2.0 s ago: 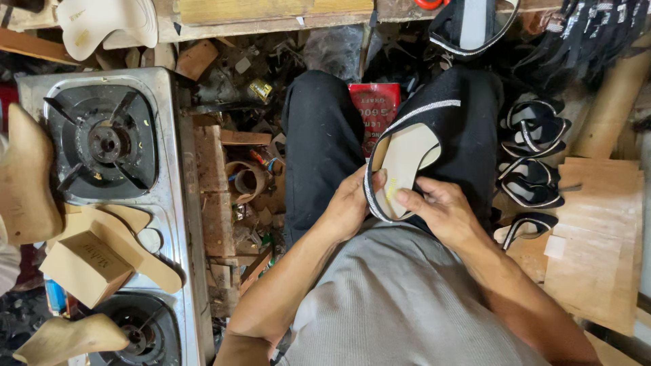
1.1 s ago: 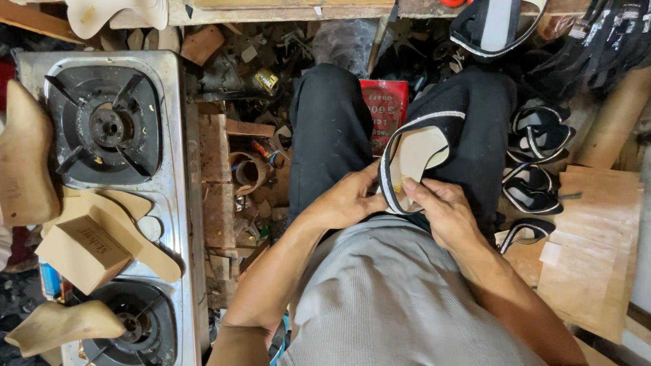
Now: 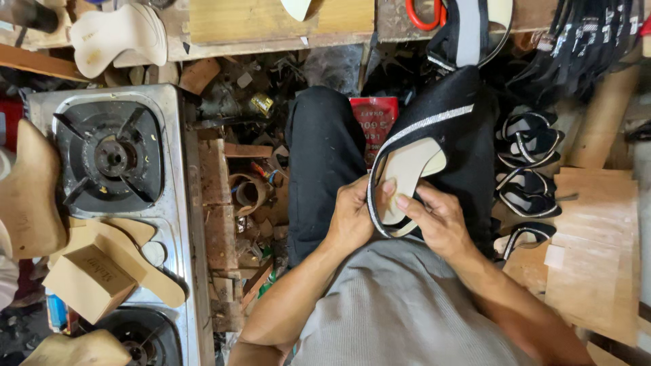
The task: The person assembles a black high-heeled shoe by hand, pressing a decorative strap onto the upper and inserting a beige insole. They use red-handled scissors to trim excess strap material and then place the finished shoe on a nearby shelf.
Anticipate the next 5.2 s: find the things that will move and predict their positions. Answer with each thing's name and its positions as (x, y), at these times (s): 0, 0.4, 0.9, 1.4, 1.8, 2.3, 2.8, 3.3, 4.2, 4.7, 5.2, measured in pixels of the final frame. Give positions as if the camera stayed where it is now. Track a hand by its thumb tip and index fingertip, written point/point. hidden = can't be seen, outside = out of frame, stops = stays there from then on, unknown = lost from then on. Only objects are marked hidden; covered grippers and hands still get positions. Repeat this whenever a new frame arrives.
black rhinestone-trimmed shoe with beige insole: (417, 158) (442, 172) (462, 171) (484, 156) (480, 163) (427, 248) (391, 231) (438, 233) (425, 226) (394, 229) (369, 213)
left hand: (390, 184)/(388, 194) (409, 178)/(415, 192) (430, 184)/(436, 194) (431, 189)/(441, 174) (426, 197)/(426, 163) (387, 188)/(405, 178) (395, 178)/(403, 168) (429, 180)/(444, 129) (414, 176)/(427, 127) (381, 160)/(382, 161) (352, 160)/(347, 135)
right hand: (400, 202)/(394, 192) (418, 214)/(413, 204) (442, 217)/(434, 209) (460, 199)/(444, 193) (457, 209)/(445, 193) (462, 237)/(434, 215) (426, 234)/(410, 203) (468, 150)/(450, 130) (461, 144)/(426, 138) (417, 174)/(395, 154) (408, 171)/(386, 151)

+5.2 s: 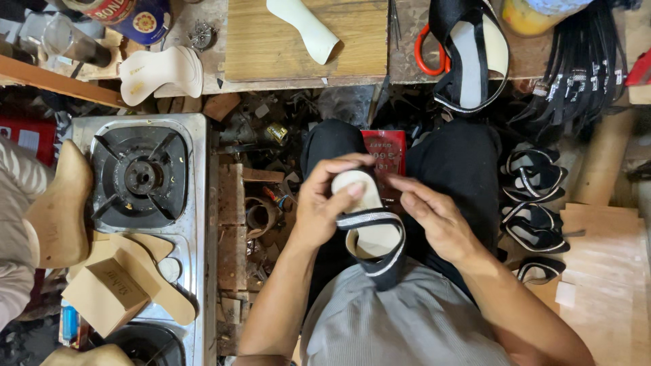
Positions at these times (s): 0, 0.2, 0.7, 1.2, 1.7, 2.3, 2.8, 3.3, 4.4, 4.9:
black rhinestone-trimmed shoe with beige insole: (372, 230) (383, 229) (388, 229) (379, 218) (382, 190) (393, 177) (393, 179) (392, 169) (390, 196) (381, 178)
black rhinestone-trimmed shoe with grey inner sole: (469, 48) (469, 48) (469, 48) (469, 48) (469, 48) (469, 48) (469, 48) (469, 48) (469, 48) (475, 25)
left hand: (361, 188)/(358, 170) (355, 194)/(350, 171) (372, 214)/(371, 188) (345, 197)/(346, 180) (334, 185)/(335, 173) (340, 171)/(340, 161) (337, 176)/(339, 165) (340, 163)/(343, 155) (326, 186)/(330, 174) (317, 176)/(321, 167)
right hand: (403, 199)/(387, 183) (425, 234)/(381, 201) (407, 262)/(396, 218) (425, 208)/(416, 191) (492, 79)/(498, 68) (624, 46)/(633, 30) (543, 35)/(550, 23) (467, 47)/(472, 33) (449, 53)/(462, 52) (499, 42)/outside

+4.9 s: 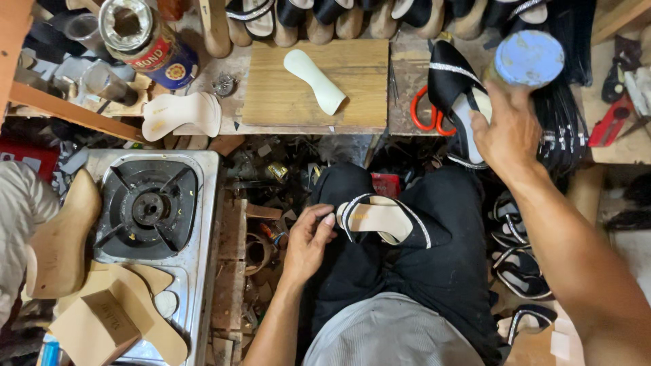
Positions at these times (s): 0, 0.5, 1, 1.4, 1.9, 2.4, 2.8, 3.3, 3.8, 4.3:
black rhinestone-trimmed shoe with beige insole: (387, 222) (388, 220) (388, 218) (387, 232) (388, 227) (386, 220) (373, 221) (367, 225) (378, 231) (360, 222)
black rhinestone-trimmed shoe with grey inner sole: (460, 102) (422, 93) (400, 95) stops
red-handled scissors: (431, 106) (431, 106) (444, 89) (442, 107) (490, 111) (427, 200) (386, 207) (378, 210) (406, 213) (352, 206)
left hand: (330, 218)/(333, 210) (336, 219)/(336, 209) (339, 217)/(339, 206) (347, 229)/(347, 210) (338, 215)/(348, 210) (352, 213)/(349, 204) (349, 212)/(348, 203) (344, 218)/(346, 210) (350, 222)/(350, 213) (346, 215)/(347, 207)
right hand: (480, 116)/(489, 86) (440, 95)/(441, 75) (433, 94)/(452, 72) (431, 122)/(449, 83) (506, 118)/(507, 94) (414, 212)/(416, 177) (383, 213)/(384, 204) (376, 217)/(377, 210) (397, 222)/(399, 207) (356, 211)/(352, 200)

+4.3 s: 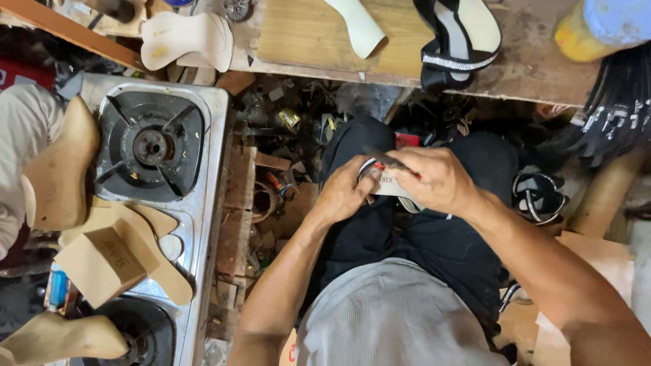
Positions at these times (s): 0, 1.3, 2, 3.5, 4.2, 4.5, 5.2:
black rhinestone-trimmed shoe with beige insole: (392, 185) (404, 207) (427, 269) (467, 197) (464, 187) (464, 193) (432, 209)
red-handled scissors: (390, 165) (436, 179) (499, 224) (520, 228) (521, 244) (518, 234) (555, 139)
left hand: (376, 174)/(376, 165) (376, 200)/(375, 184) (397, 273)/(433, 233) (468, 227)/(467, 212) (466, 220)/(463, 213) (466, 220)/(459, 224) (427, 233)/(436, 223)
right hand: (393, 172)/(389, 157) (421, 193)/(424, 181) (497, 240)/(502, 214) (532, 247)/(547, 220) (534, 264)/(540, 242) (532, 255)/(538, 231) (564, 157)/(563, 143)

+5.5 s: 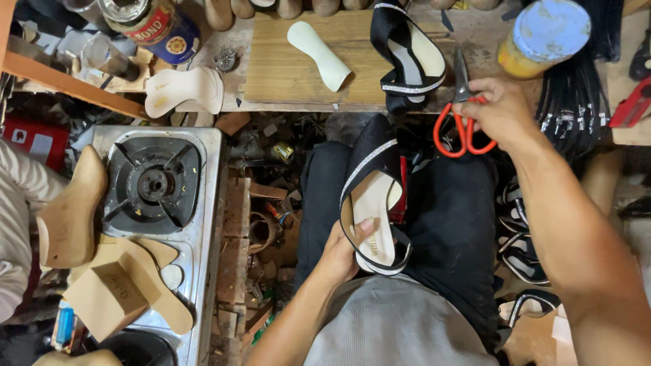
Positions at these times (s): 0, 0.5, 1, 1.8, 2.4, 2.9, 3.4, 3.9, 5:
black rhinestone-trimmed shoe with beige insole: (372, 198) (381, 185) (408, 202) (392, 243) (387, 248) (386, 255) (355, 227) (378, 202) (389, 276)
red-handled scissors: (463, 105) (474, 77) (475, 82) stops
left hand: (369, 223)/(384, 213) (384, 215)/(388, 196) (395, 244)/(400, 198) (363, 187)/(387, 183) (351, 193)/(378, 186) (350, 198)/(382, 183) (320, 188)/(332, 160) (329, 181)/(334, 157) (380, 273)/(372, 261)
right hand: (454, 104)/(461, 83) (459, 87)/(472, 69) (418, 193)/(410, 166) (398, 232)/(390, 226) (396, 247)/(392, 242) (428, 208)/(411, 196) (393, 222)/(378, 215) (417, 208)/(398, 195) (403, 242)/(398, 240)

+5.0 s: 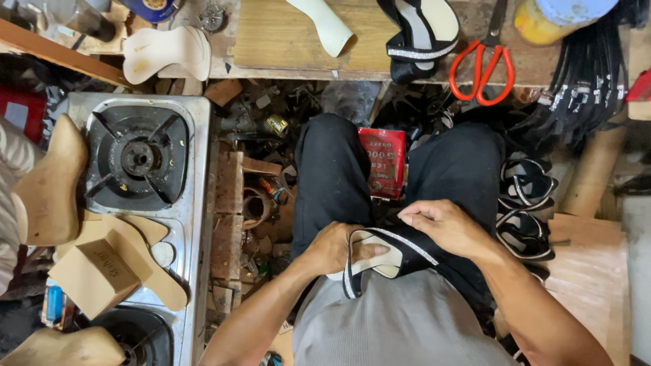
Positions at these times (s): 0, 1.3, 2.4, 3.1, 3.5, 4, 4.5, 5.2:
black rhinestone-trimmed shoe with beige insole: (392, 254) (390, 245) (398, 212) (352, 193) (387, 209) (395, 213) (383, 219) (372, 214)
left hand: (384, 251)/(375, 238) (370, 175)/(414, 177) (370, 180)/(390, 173) (315, 140)/(366, 144) (350, 160)/(377, 155) (368, 172)/(387, 163) (344, 176)/(365, 167) (325, 171)/(361, 159)
right hand: (407, 219)/(401, 217) (409, 177)/(408, 166) (386, 194)/(400, 160) (389, 204)/(381, 179) (382, 195)/(393, 147) (389, 191)/(401, 155) (388, 211)/(387, 180) (409, 261)/(398, 231)

